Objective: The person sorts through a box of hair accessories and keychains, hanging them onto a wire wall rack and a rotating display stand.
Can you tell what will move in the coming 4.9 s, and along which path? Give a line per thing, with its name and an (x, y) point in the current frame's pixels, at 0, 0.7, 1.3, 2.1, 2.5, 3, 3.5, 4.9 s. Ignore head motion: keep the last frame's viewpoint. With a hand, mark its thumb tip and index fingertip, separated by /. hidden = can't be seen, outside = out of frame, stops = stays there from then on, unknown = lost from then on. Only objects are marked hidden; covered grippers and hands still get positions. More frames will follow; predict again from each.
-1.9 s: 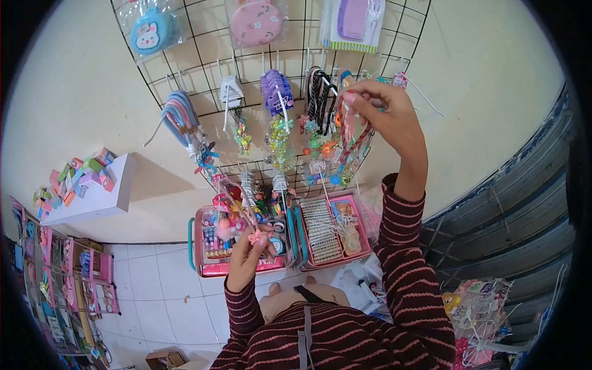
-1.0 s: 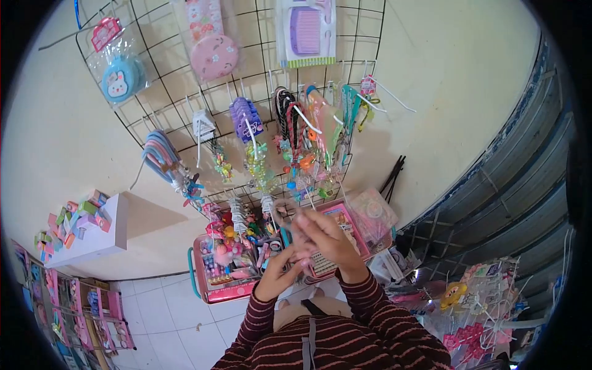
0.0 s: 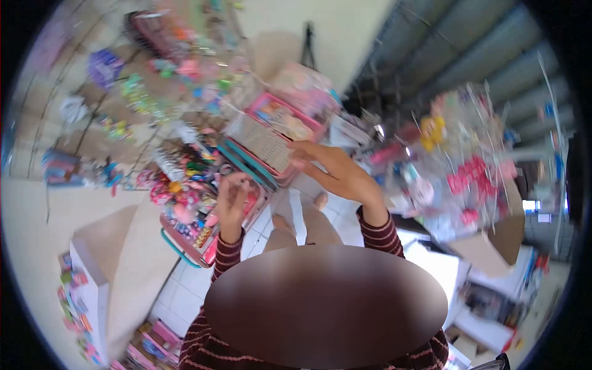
packaged pink comb set: hidden (465, 211) (465, 211) (465, 211) (464, 209) (499, 199) (551, 227) hidden
teal pom-pom hair tie on white card: hidden hidden hidden hidden hidden (485, 190) (530, 221) (266, 345)
left hand: (245, 185)/(244, 177) (450, 260)/(451, 257) (497, 246)/(497, 243) (481, 191)/(481, 186) (460, 201)/(461, 194) (486, 191)/(484, 189) (533, 216)/(530, 215) (246, 365)/(255, 351)
right hand: (305, 163)/(297, 140) (458, 278)/(458, 273) (495, 263)/(493, 259) (470, 206)/(469, 200) (463, 210)/(461, 203) (499, 199)/(499, 193) (553, 234)/(555, 222) unknown

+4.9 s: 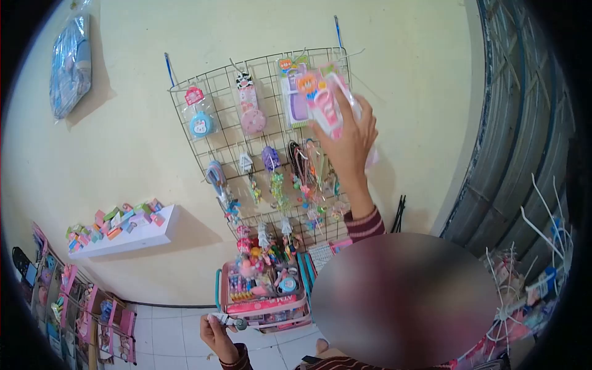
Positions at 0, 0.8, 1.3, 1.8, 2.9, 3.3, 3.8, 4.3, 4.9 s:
packaged pink comb set: (327, 102) (298, 91) (301, 109) stops
teal pom-pom hair tie on white card: (229, 322) (247, 265) (267, 258) (321, 236) (293, 246) hidden hidden hidden hidden
left hand: (207, 316)/(218, 320) (237, 259)/(243, 265) (257, 255)/(259, 253) (243, 256)/(251, 252) (249, 286)/(251, 285) (254, 272)/(256, 270) (325, 298)/(328, 300) outside unknown
right hand: (317, 126)/(338, 88) (291, 108)/(300, 83) (268, 262)/(262, 250) (322, 233)/(312, 240) (291, 242)/(289, 251) (307, 259)/(315, 254) (355, 358)/(364, 354) unknown

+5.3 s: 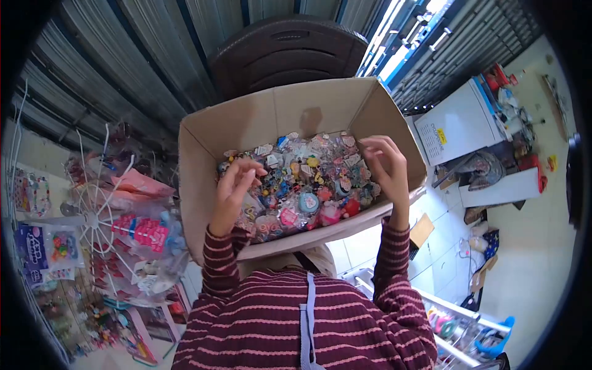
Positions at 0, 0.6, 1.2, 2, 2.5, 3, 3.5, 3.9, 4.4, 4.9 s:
bagged blue round compact brush: (308, 203) (308, 203) (316, 200) (292, 168) (191, 299) (126, 346) (71, 347) hidden hidden hidden
bagged blue bunny compact with pink header: hidden (312, 202) (290, 220) (231, 266) outside outside outside outside outside outside
left hand: (248, 169)/(253, 165) (310, 201)/(313, 181) (300, 202)/(303, 199) (239, 273)/(218, 261) outside outside outside outside outside outside
right hand: (369, 153)/(367, 144) (339, 175)/(333, 176) (323, 194)/(324, 192) (295, 174)/(286, 163) (187, 323)/(179, 317) (129, 364)/(119, 357) unknown

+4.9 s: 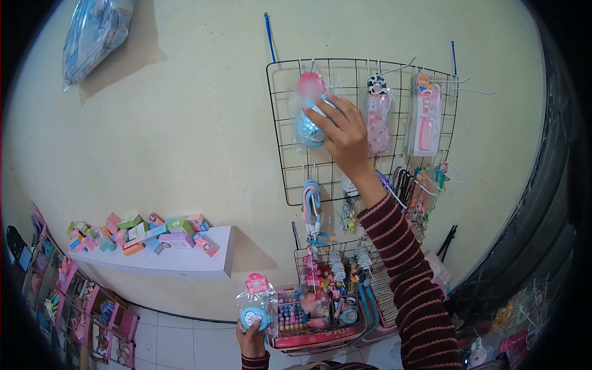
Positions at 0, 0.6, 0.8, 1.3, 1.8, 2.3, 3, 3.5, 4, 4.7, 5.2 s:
bagged blue bunny compact with pink header: (254, 318) (283, 291) (309, 283) (321, 149) (319, 134) (321, 124) stops
left hand: (256, 322)/(250, 313) (289, 298)/(274, 291) (313, 292)/(299, 279) (280, 308)/(274, 293) (268, 308)/(264, 298) (309, 322)/(306, 313) unknown
right hand: (329, 123)/(310, 108) (303, 266)/(297, 242) (321, 255)/(315, 246) (331, 87)/(321, 91) (323, 90)/(322, 96) (392, 289)/(390, 275) unknown

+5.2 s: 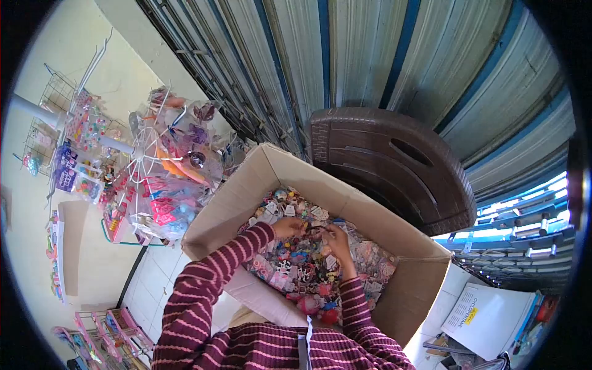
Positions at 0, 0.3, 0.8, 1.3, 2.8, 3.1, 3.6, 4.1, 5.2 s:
black braided cord with orange bead: (316, 231) (322, 226) (190, 290) (166, 262) (85, 215) (73, 187) (68, 168) (68, 144) hidden
maroon cord with blue bead: hidden hidden (176, 284) (162, 259) (92, 263) (70, 231) (75, 217) (70, 190) (66, 144)
left hand: (304, 233)/(301, 232) (284, 231)/(284, 230) (183, 259)/(195, 260) (145, 245)/(155, 247) (87, 265)/(89, 260) (69, 235)/(71, 233) (71, 218)/(73, 216) (67, 191)/(70, 190) (71, 173)/(74, 166)
right hand: (322, 232)/(324, 229) (330, 231)/(330, 233) (182, 298)/(188, 282) (177, 266)/(175, 258) (81, 208)/(82, 207) (71, 180)/(72, 179) (65, 159)/(66, 158) (67, 139)/(68, 138) (65, 147)/(67, 144)

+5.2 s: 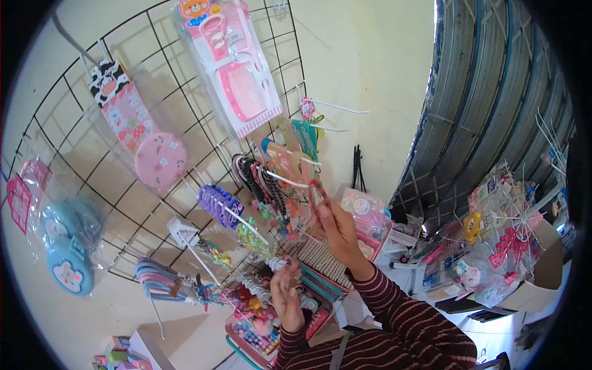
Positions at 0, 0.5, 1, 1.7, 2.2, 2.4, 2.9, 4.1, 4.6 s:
maroon cord with blue bead: (316, 203) (280, 195) hidden hidden hidden hidden hidden hidden hidden
left hand: (293, 289)/(283, 267) (301, 290)/(294, 278) (432, 325)/(429, 321) (530, 319)/(531, 315) (552, 254)/(552, 251) (540, 255)/(539, 252) (511, 266)/(511, 263) unknown
right hand: (321, 211)/(308, 202) (293, 214)/(294, 201) (450, 327)/(447, 324) (509, 352)/(509, 350) unknown

